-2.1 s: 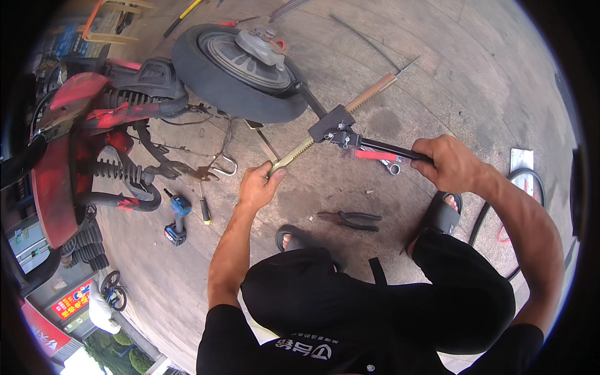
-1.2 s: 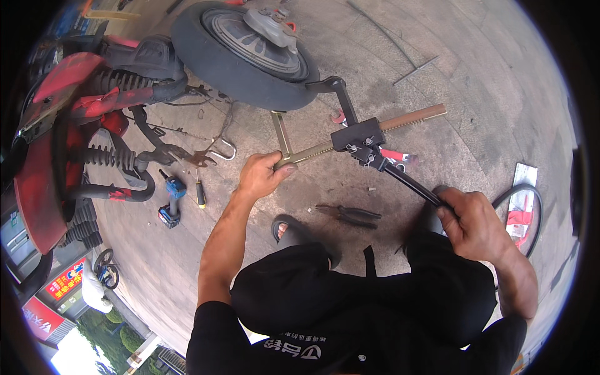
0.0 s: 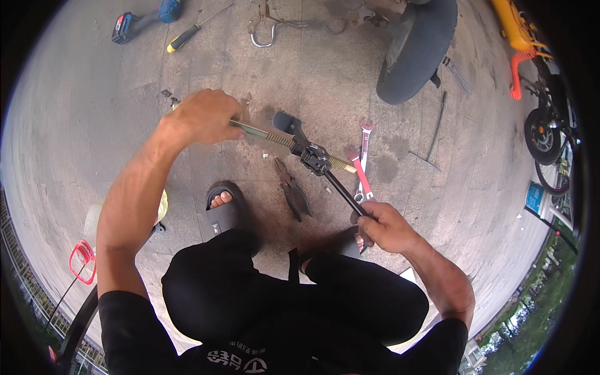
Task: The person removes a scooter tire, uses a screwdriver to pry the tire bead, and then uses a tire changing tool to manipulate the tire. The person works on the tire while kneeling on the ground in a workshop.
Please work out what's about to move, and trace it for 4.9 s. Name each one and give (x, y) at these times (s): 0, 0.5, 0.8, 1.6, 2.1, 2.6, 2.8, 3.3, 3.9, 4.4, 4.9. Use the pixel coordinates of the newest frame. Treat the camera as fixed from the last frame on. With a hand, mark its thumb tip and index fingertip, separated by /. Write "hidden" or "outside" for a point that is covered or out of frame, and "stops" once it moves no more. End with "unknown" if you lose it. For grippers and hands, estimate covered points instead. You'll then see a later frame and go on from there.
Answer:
ratchet tire bead breaker with red knob: (307, 152) (287, 130) (245, 123) (237, 164) (320, 177) (357, 151) (356, 142) (349, 111) (352, 134) (324, 112) (330, 124)
left hand: (236, 135)/(227, 123) (264, 147)/(256, 164) (282, 156)/(290, 156) (246, 220)/(250, 219) (274, 216)/(275, 212) (313, 185)/(312, 195) (312, 179)/(312, 187) (333, 160)/(331, 166) (309, 167)/(308, 164) (287, 154)/(281, 152) (291, 161)/(284, 156)
right hand: (357, 222)/(357, 228) (351, 241)/(339, 246) (268, 213)/(260, 218) (323, 90)/(309, 72) (404, 225)/(414, 219) (429, 200)/(438, 194) (428, 195)/(435, 188) (406, 183)/(413, 183) (425, 175)/(431, 173) (434, 185)/(442, 185) (431, 190)/(440, 189)

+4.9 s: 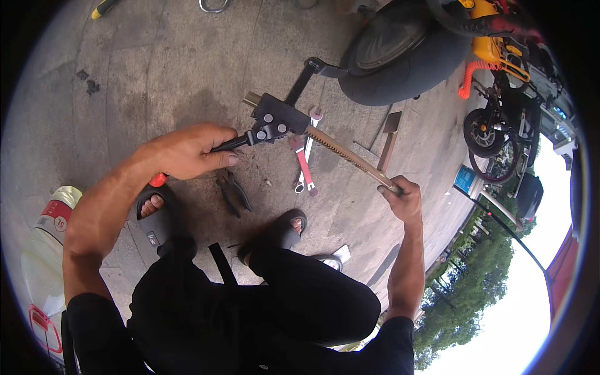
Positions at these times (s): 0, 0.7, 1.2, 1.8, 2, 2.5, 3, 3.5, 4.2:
ratchet tire bead breaker with red knob: (280, 115) (290, 106) (273, 110) (297, 68) (273, 83) (282, 90) (289, 100) (293, 79) (296, 81)
left hand: (239, 167)/(228, 159) (254, 167)/(235, 164) (274, 187)/(265, 184) (279, 142)/(273, 148) (301, 147)/(299, 147) (290, 152)/(289, 157) (264, 154)/(263, 163) (301, 163)/(305, 162) (296, 159)/(293, 165)
right hand: (378, 187)/(387, 186) (315, 212)/(321, 215) (325, 210)/(330, 209) (363, 170)/(369, 169) (358, 176)/(365, 175) (369, 176)/(374, 174) (373, 174)/(378, 171) (363, 170)/(368, 168) (368, 168)/(375, 167)

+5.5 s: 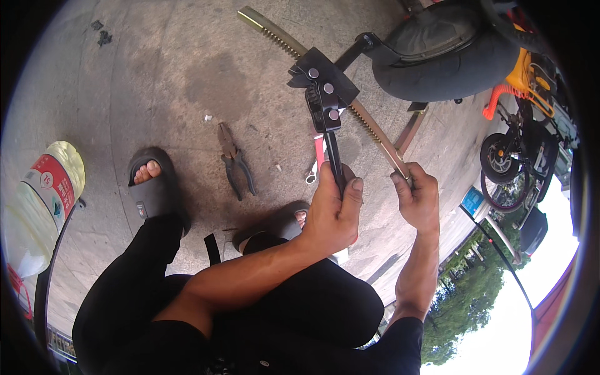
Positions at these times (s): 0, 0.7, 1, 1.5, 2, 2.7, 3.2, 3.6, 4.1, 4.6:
ratchet tire bead breaker with red knob: (323, 80) (332, 72) (341, 70) (335, 81) (347, 85) (341, 84) (335, 85) (342, 86) (350, 99) (347, 91)
left hand: (343, 191)/(338, 189) (302, 157)/(294, 160) (337, 185)/(333, 183) (352, 190)/(349, 183) (356, 189)/(351, 180) (324, 191)/(323, 188) (354, 191)/(348, 178) (350, 185)/(347, 177) (357, 194)/(353, 186) (377, 183)/(372, 173)
right hand: (394, 175)/(401, 173) (399, 170)/(406, 165) (393, 167)/(399, 166) (389, 168)/(395, 166) (396, 165)/(401, 163) (401, 166)/(407, 162) (389, 168)/(395, 163) (397, 161)/(403, 158) (406, 167)/(409, 163) (397, 166)/(401, 164)

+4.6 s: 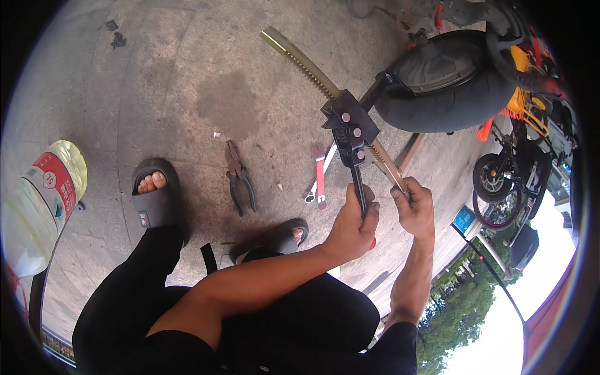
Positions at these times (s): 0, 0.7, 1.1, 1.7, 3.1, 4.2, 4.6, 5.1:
ratchet tire bead breaker with red knob: (351, 118) (353, 124) (355, 125) (350, 129) (346, 123) (254, 203) (55, 39) (32, 114)
left hand: (375, 206)/(370, 197) (342, 207)/(342, 200) (328, 208)/(330, 201) (365, 206)/(362, 199) (336, 220)/(336, 213) (230, 209)/(255, 154) (153, 282)/(136, 176) (46, 66)/(79, 36)
right hand: (393, 190)/(397, 188) (385, 187)/(390, 186) (385, 187)/(390, 184) (388, 188)/(392, 185) (386, 189)/(392, 189) (325, 220)/(331, 218) (163, 111)/(181, 105) (89, 123)/(91, 117)

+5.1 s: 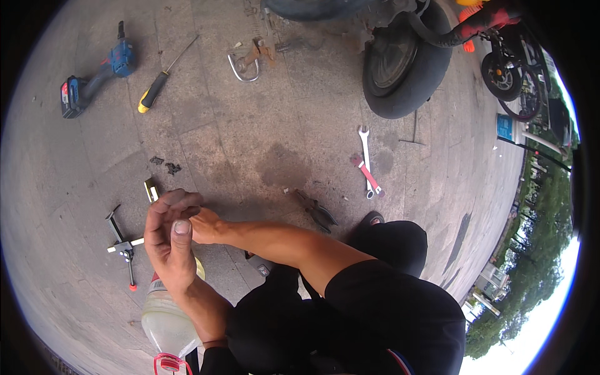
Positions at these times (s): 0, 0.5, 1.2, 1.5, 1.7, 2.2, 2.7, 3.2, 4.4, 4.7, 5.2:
scooter wheel with black tire and hub motor: (405, 64) (405, 64) (405, 64) (401, 48) (395, 47) (401, 50) (418, 53) (412, 47) (432, 60) (432, 59) (424, 70)
red-handled scissors: hidden hidden (388, 35) (388, 35) (388, 35) (388, 35) (388, 35) (388, 35) (358, 32) (398, 5) (414, 8)
left hand: (179, 221)/(176, 193) (340, 140)/(335, 119) (413, 69)/(361, 24) (394, 70)/(355, 45) (384, 69)/(352, 44) (403, 71)/(374, 57) (412, 79)/(404, 56) (425, 73)/(418, 47) (431, 82)/(426, 62) (430, 80)/(422, 54) (429, 92)/(418, 74)
right hand: (180, 230)/(178, 225) (392, 172)/(391, 165) (410, 122)/(409, 116) (398, 108)/(393, 98) (419, 93)/(412, 81) (408, 23)/outside (419, 39)/(406, 20) (402, 29)/(380, 11) (362, 46)/(353, 30) (396, 18)/(395, 2) (410, 45)/(390, 25)

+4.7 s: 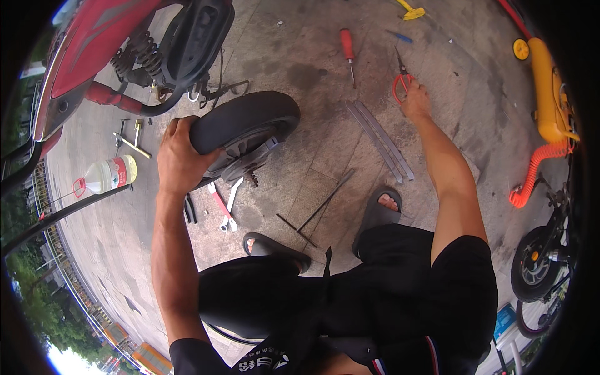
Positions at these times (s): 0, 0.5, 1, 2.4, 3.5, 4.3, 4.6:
scooter wheel with black tire and hub motor: (246, 133) (234, 142) (240, 132) (240, 118) (248, 125) (250, 134) (257, 143)
red-handled scissors: (403, 81) (427, 92) stops
flat steel tire lever: (386, 139) (386, 139) (386, 139) (386, 139) (386, 139) (387, 111) (311, 59)
left hand: (215, 150)/(197, 121) (202, 158)/(181, 135) (214, 147)/(192, 112) (210, 149)/(178, 115) (209, 154)/(189, 128) (211, 167)/(199, 140) (225, 180)/(211, 148)
right hand: (394, 98)/(407, 77) (288, 117)/(270, 88) (269, 116)/(222, 81) (269, 89)/(252, 72) (308, 109)/(299, 79) (395, 131)/(404, 122) (353, 67)/(353, 58)

